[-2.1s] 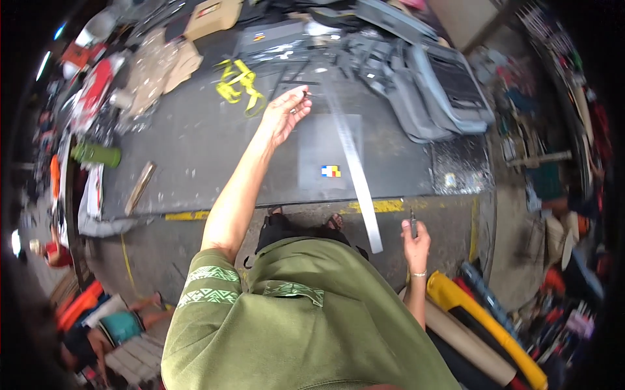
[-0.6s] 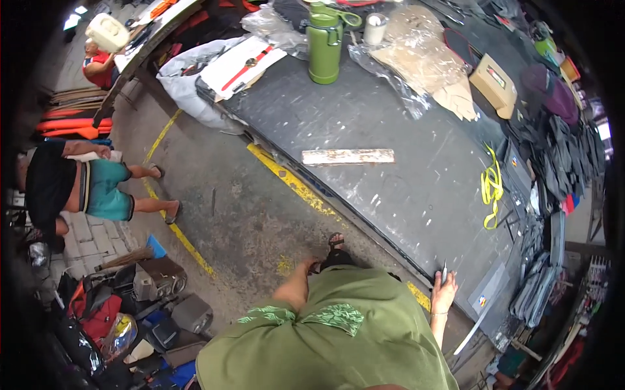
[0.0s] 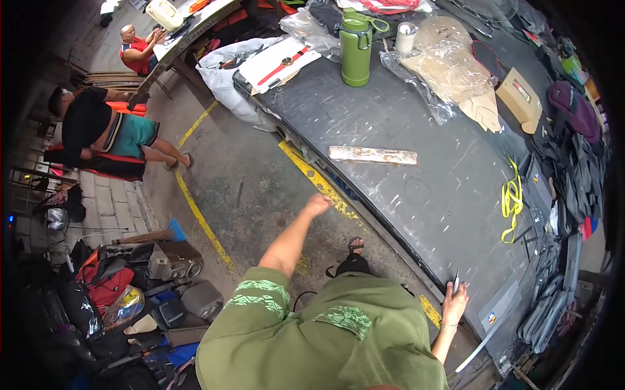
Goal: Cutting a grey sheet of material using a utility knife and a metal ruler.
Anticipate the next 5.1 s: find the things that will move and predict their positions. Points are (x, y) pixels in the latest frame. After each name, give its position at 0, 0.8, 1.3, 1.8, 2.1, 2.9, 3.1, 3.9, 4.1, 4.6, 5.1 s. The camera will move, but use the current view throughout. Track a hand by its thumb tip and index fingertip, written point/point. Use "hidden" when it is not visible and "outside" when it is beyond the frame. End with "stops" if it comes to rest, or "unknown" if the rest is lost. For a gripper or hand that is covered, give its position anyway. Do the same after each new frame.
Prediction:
utility knife: (456, 283) (487, 337) (477, 340) (485, 358) (483, 356) (466, 347) (463, 341) (467, 338) (471, 337) (474, 336) (472, 331)
long metal ruler: (492, 331) (507, 309) (492, 317) (504, 330) (501, 329) (487, 317) stops
grey sheet with colorful logo patch: (499, 307) (499, 307) (499, 307) (502, 308) (503, 309) (508, 318) stops
left hand: (331, 206)/(333, 205) (444, 306)/(435, 302) (486, 306)/(497, 293) unknown
right hand: (453, 285)/(461, 284) (486, 335)/(485, 334) (477, 341)/(471, 343) (484, 351)/(479, 352) (483, 348)/(478, 349) (467, 342)/(462, 345) (465, 340)/(461, 341) (465, 336)/(464, 335) (470, 335)/(466, 335) (472, 333)/(467, 333) (471, 331)/(466, 329)

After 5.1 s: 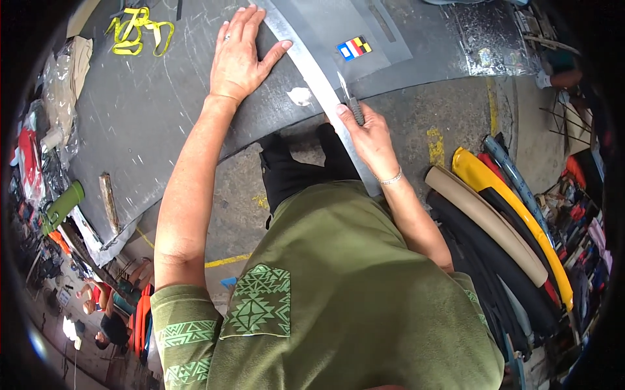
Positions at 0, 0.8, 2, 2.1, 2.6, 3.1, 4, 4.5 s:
left hand: (290, 41)/(268, 11) (310, 63)/(268, 11) (304, 62)/(271, 10) (311, 68)/(278, 7) unknown
right hand: (342, 109)/(344, 108) (345, 106)/(344, 110) (344, 107)/(347, 114) (342, 107)/(347, 115) (343, 108)/(346, 115) (344, 108)/(347, 116) (345, 107)/(348, 115) (347, 108)/(354, 119)

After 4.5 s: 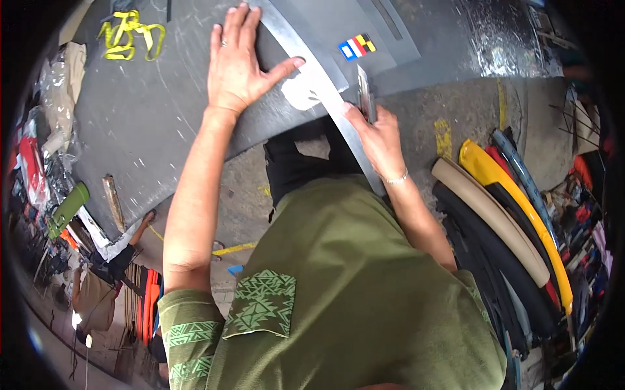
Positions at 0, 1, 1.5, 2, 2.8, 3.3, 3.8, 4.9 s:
utility knife: (366, 97) (374, 105) (374, 106) (374, 107) (365, 89) (362, 86) (362, 85) (379, 94)
long metal ruler: (316, 78) (309, 61) (311, 62) (312, 63) (319, 71) (318, 73) (320, 73) (326, 78)
left hand: (305, 62)/(262, 6) (314, 69)/(274, 15) unknown

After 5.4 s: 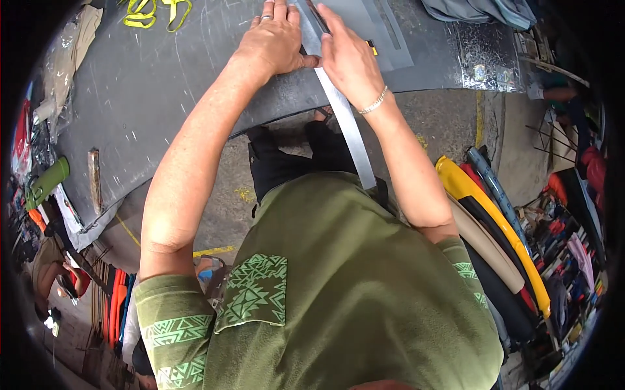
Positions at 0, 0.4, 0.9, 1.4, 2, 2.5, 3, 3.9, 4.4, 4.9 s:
utility knife: (317, 18) (314, 21) (316, 20) (318, 23) (331, 49) (343, 82) (463, 104) (339, 51) (329, 56) (335, 57)
right hand: (332, 39)/(334, 8) (330, 36)/(326, 8) (331, 37)/(326, 8) (329, 36)/(325, 9) (340, 68)/(335, 36) (356, 101)/(351, 66) (451, 116)/(465, 91) outside outside/(314, 12) outside/(315, 10)

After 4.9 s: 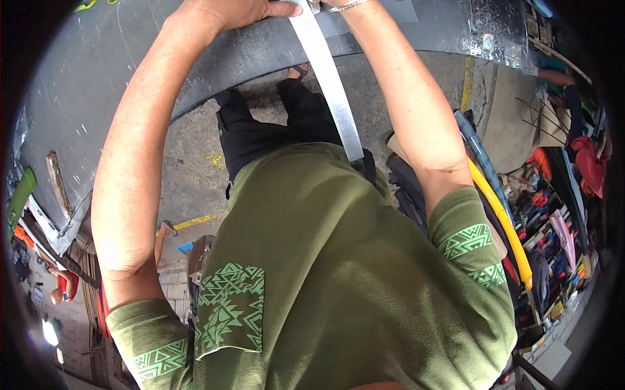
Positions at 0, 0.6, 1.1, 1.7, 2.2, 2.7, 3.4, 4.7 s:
utility knife: (314, 5) (307, 6) outside (493, 26) (356, 139) (369, 71) (395, 98) (353, 82)
long metal ruler: (306, 27) (303, 32) (320, 26) (319, 7) outside (312, 4) (292, 1) outside
left hand: (289, 8)/outside (282, 16)/outside (315, 12)/outside (315, 12)/outside (298, 12)/outside (270, 5)/outside (305, 47)/(279, 9) (290, 22)/outside

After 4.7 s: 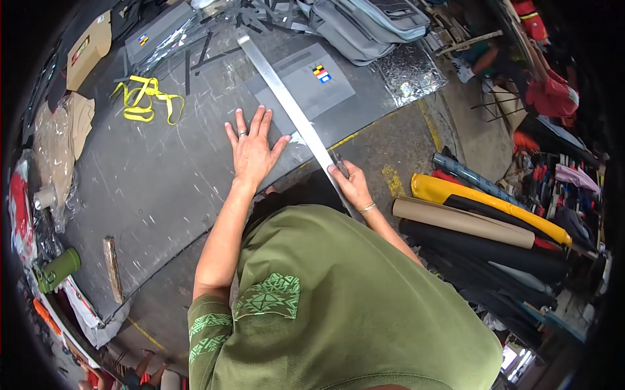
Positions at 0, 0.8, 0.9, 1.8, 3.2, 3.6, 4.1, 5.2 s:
utility knife: (341, 166) (343, 166) (349, 168) (328, 168) (329, 161) stops
long metal ruler: (296, 115) (301, 130) (302, 128) (288, 130) (289, 133) stops
left hand: (290, 138)/(270, 111) (288, 139)/(268, 112) (288, 140)/(268, 112) (277, 117)/(256, 92) stops
right hand: (334, 167)/(338, 170) (334, 171)/(335, 175) (340, 174)/(340, 179) (322, 168)/(331, 171) (318, 165)/(320, 168) stops

